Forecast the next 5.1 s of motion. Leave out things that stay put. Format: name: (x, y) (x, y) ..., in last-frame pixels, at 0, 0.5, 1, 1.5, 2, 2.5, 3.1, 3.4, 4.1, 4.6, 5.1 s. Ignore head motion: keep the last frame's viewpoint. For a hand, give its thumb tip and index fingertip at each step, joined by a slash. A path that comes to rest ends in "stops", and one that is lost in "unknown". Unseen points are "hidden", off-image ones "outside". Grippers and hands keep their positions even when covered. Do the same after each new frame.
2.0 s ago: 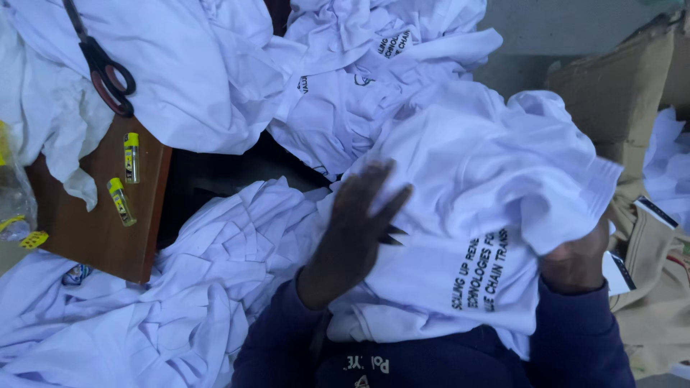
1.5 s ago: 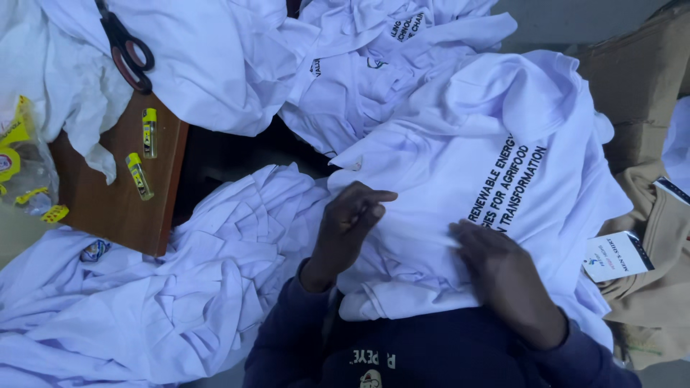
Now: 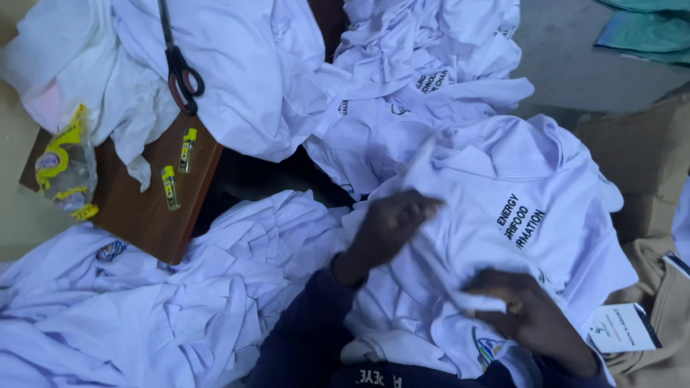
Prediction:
white polo shirt with black lettering: (501, 232) (489, 203) (585, 238) stops
white polo shirt with green logo and sleeve badge: hidden (407, 118) (410, 121) (457, 196) (450, 210) (447, 200) (441, 213) (437, 215) (448, 249) (442, 253) (440, 237)
small metal thread snips: hidden (383, 89) (370, 127) (346, 204) (427, 261) (383, 167) (384, 119) (369, 134) (397, 262) hidden hidden
left hand: (426, 211)/(439, 206) (382, 98)/(379, 80) (419, 313)/(418, 309) (358, 209)/(361, 203) (448, 283)/(451, 273) (418, 169)/(415, 150) (396, 132)/(385, 119) (387, 131)/(384, 138) (405, 248)/(407, 239) (452, 271)/(442, 256) (400, 278)/(385, 282)
right hand: (465, 313)/(456, 287) (435, 300)/(436, 292) (492, 202)/(464, 196) (392, 363)/(383, 353) (517, 224)/(528, 213) (448, 267)/(448, 261) (449, 267)/(465, 293) (448, 262)/(467, 283) (498, 350)/(473, 338) (422, 362)/(420, 343) (606, 299)/(663, 316)

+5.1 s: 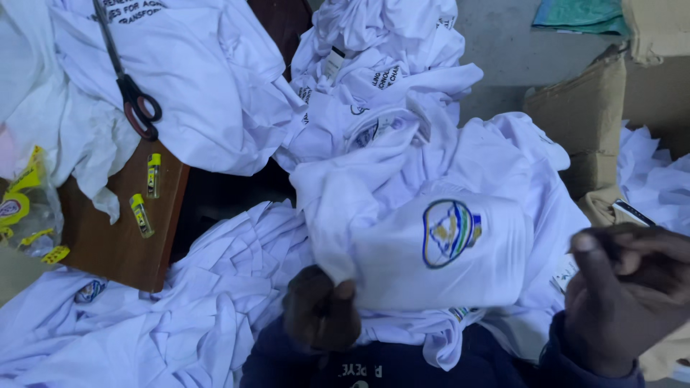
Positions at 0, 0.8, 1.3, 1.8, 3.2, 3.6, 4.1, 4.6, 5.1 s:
white polo shirt with green logo and sleeve badge: (399, 210) (389, 199) (398, 193) (403, 188) (404, 189) (406, 190) stops
small metal thread snips: hidden (435, 254) (444, 279) (433, 243) (442, 251) (453, 272) (444, 258) stops
left hand: (368, 254)/(357, 262) (436, 270)/(438, 223) (441, 292)/(447, 273) (430, 254)/(434, 236) (440, 260)/(442, 241) (450, 281)/(453, 257) (441, 269)/(443, 245) (446, 260)/(446, 247) (446, 266)/(450, 245)
right hand: (553, 237)/(599, 240) (479, 248)/(508, 283) (472, 247)/(470, 227) (483, 273)/(486, 241) (476, 279)/(478, 254) (478, 266)/(479, 244) (474, 272)/(463, 253) (471, 266)/(463, 251) (473, 263)/(465, 243)

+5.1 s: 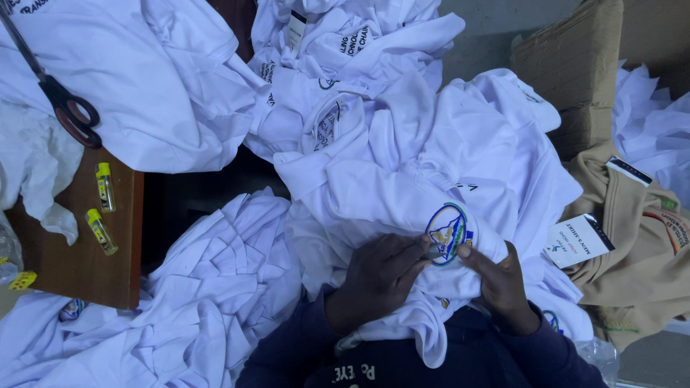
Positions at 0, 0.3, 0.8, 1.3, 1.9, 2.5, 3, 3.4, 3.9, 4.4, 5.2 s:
left hand: (427, 260)/(429, 238) (424, 254)/(423, 232) (425, 256)/(425, 233) (429, 256)/(429, 234) (423, 250)/(424, 235) stops

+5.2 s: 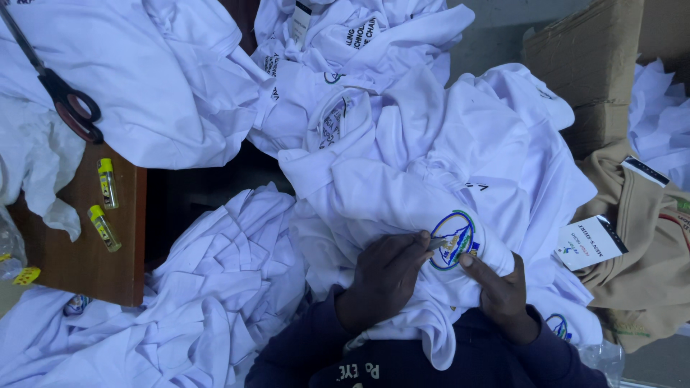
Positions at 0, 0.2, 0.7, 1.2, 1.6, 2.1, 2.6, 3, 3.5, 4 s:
small metal thread snips: (434, 244) (438, 240) (468, 256) (466, 253) (466, 255) (471, 259) (457, 256) (470, 258) (470, 259) (457, 264)
left hand: (428, 254)/(429, 236) (429, 253)/(431, 233) (457, 263)/(466, 242) (453, 258)/(461, 247) (453, 258)/(467, 250) (462, 266)/(470, 250) (450, 263)/(455, 254) (461, 263)/(465, 253) (456, 263)/(465, 256) (450, 269)/(457, 251)
right hand: (461, 257)/(456, 235) (470, 252)/(465, 232) (494, 239)/(477, 225) (499, 235)/(483, 225) (491, 240)/(475, 235) (480, 246)/(468, 235) (491, 245)/(485, 256) (485, 245)/(478, 254) (486, 246)/(477, 248) (487, 248)/(474, 241)

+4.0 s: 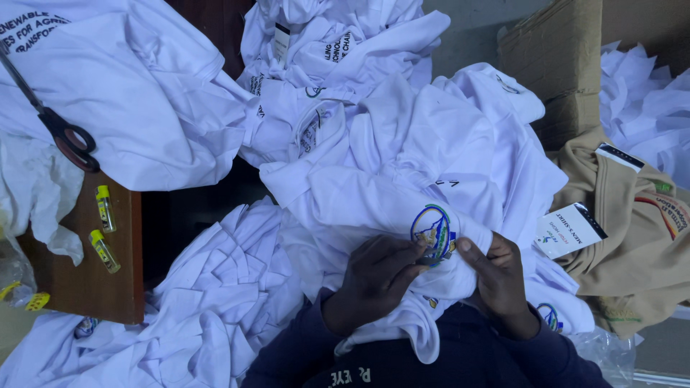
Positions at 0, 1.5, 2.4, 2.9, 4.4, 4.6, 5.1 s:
small metal thread snips: (426, 260) (406, 232) (414, 236) (415, 235) (414, 239) (415, 242) (440, 258)
left hand: (422, 265)/(424, 246) (415, 246)/(424, 245) (419, 251)/(437, 241) (425, 255)/(438, 244) (425, 249)/(437, 247) (422, 249)/(438, 248) (428, 263)/(438, 248)

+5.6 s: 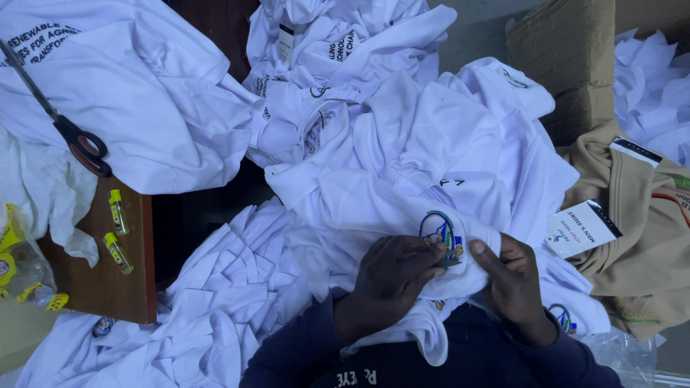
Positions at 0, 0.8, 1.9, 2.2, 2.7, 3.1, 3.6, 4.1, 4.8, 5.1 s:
small metal thread snips: (445, 261) (442, 258) (436, 258) (434, 261) (429, 250) (430, 246) (434, 238) (433, 235) (434, 268) (435, 269)
left hand: (437, 269)/(444, 250) (431, 266)/(441, 247) (430, 258)/(440, 246) (431, 256)/(441, 246) (425, 249)/(432, 231) (423, 248)/(431, 230) (425, 242)/(434, 230) (426, 238)/(435, 230) (432, 279)/(429, 260) (432, 280)/(429, 260)
right hand: (472, 244)/(458, 238) (472, 244)/(459, 239) (470, 245)/(462, 251) (471, 245)/(462, 249) (471, 244)/(453, 242) (471, 244)/(454, 242) (468, 247)/(452, 240) (469, 247)/(453, 242) (459, 246)/(454, 229) (458, 247)/(453, 231)

